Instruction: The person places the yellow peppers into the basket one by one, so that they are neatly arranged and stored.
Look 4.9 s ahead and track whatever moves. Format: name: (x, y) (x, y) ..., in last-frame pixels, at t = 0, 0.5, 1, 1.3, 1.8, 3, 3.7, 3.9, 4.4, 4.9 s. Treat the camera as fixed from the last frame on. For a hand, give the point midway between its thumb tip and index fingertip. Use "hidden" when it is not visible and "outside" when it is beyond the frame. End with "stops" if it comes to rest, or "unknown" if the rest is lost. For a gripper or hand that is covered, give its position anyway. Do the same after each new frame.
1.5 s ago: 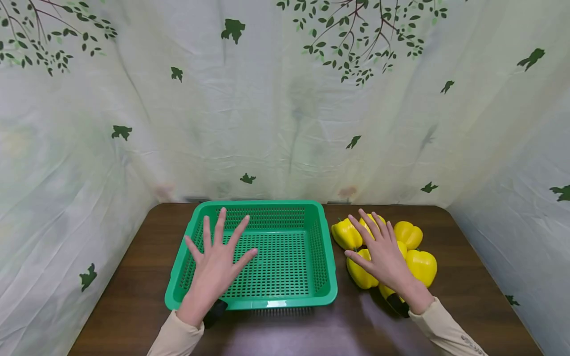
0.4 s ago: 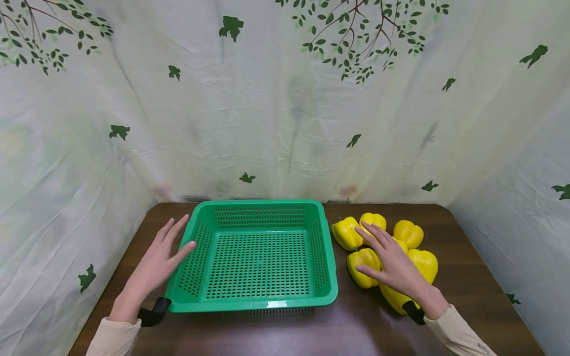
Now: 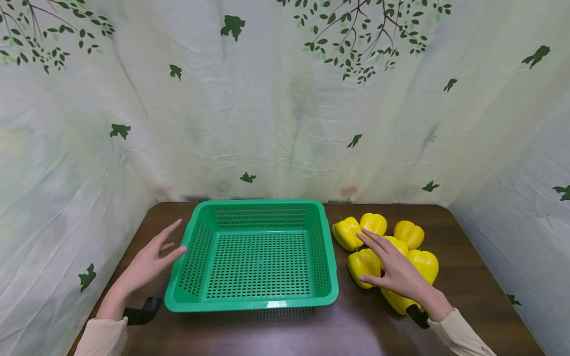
yellow bell pepper: (364, 268) (364, 268) (364, 268) (364, 268) (363, 268) (358, 252) (338, 239) (328, 238) (306, 238) (286, 234)
left hand: (175, 233) (176, 236) (183, 238) (186, 237) stops
right hand: (350, 256) (354, 262) (355, 264) (356, 264) (357, 266) (353, 250) (334, 237) (324, 236) (301, 234) (281, 232)

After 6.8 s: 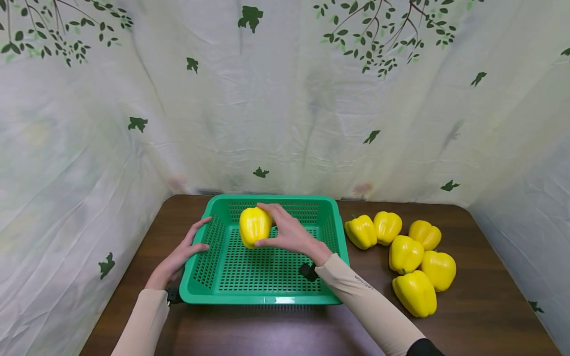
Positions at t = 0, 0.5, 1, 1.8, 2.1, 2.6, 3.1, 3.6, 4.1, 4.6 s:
yellow bell pepper: (255, 227) (249, 227) (245, 227) (238, 229) (235, 230) (233, 230) (233, 232) stops
right hand: (248, 224) (242, 224) (237, 225) (229, 226) (227, 227) (225, 228) (225, 229) (228, 229) (228, 224) (242, 214)

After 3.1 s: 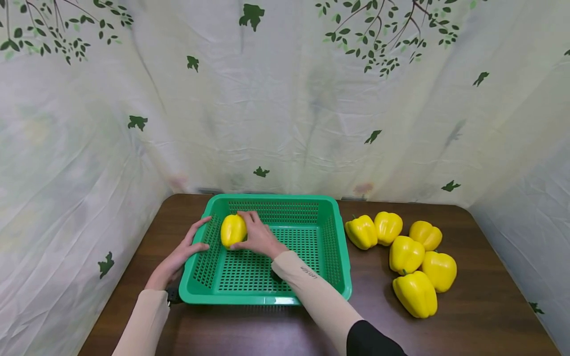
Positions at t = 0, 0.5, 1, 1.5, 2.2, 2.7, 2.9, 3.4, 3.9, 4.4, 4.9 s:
right hand: (226, 229) (228, 229) (229, 224) (243, 214) (270, 206) (291, 204) (301, 204) (325, 203) (345, 204) (355, 211) (355, 219)

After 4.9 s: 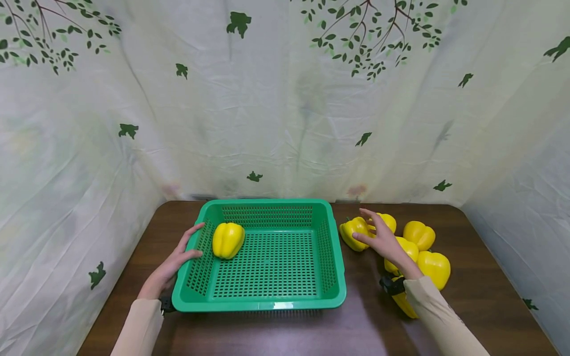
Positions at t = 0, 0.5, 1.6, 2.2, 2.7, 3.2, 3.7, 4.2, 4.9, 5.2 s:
yellow bell pepper: (354, 234) (354, 235) (349, 237) (350, 235) (351, 228) (351, 224) (347, 218) (329, 216) (302, 215) (292, 214)
right hand: (348, 221) (348, 226) (345, 236) (346, 234) (349, 228) (350, 224) (346, 218) (329, 216) (301, 215) (289, 215)

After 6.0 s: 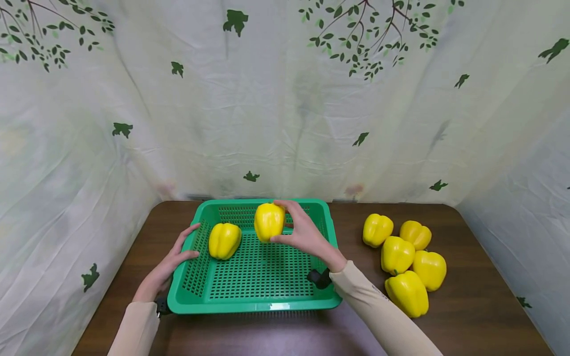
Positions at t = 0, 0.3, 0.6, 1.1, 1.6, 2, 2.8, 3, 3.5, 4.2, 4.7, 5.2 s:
yellow bell pepper: (269, 222) (263, 224) (259, 228) (254, 233) (252, 235) (252, 235) (250, 238) stops
right hand: (264, 220) (258, 222) (252, 225) (245, 230) (245, 232) (244, 233) (242, 237) (242, 236) (243, 234) (254, 225) (273, 218) (288, 210)

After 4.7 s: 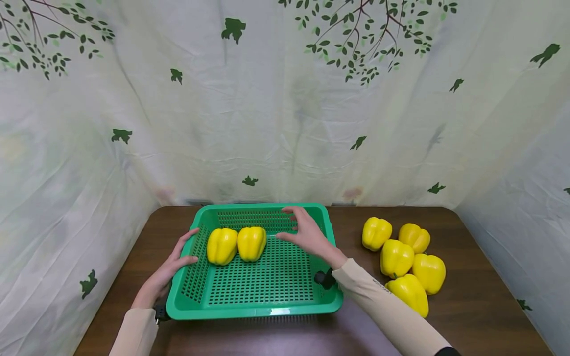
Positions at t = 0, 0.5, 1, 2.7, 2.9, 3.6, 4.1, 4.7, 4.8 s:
yellow bell pepper: (377, 233) (377, 233) (377, 233) (377, 233) (377, 233) (377, 233) (373, 233) (361, 237) (359, 238)
right hand: (271, 222) (287, 214) (301, 212) (359, 213) (364, 216) (367, 226) (363, 229) (352, 232) (350, 232)

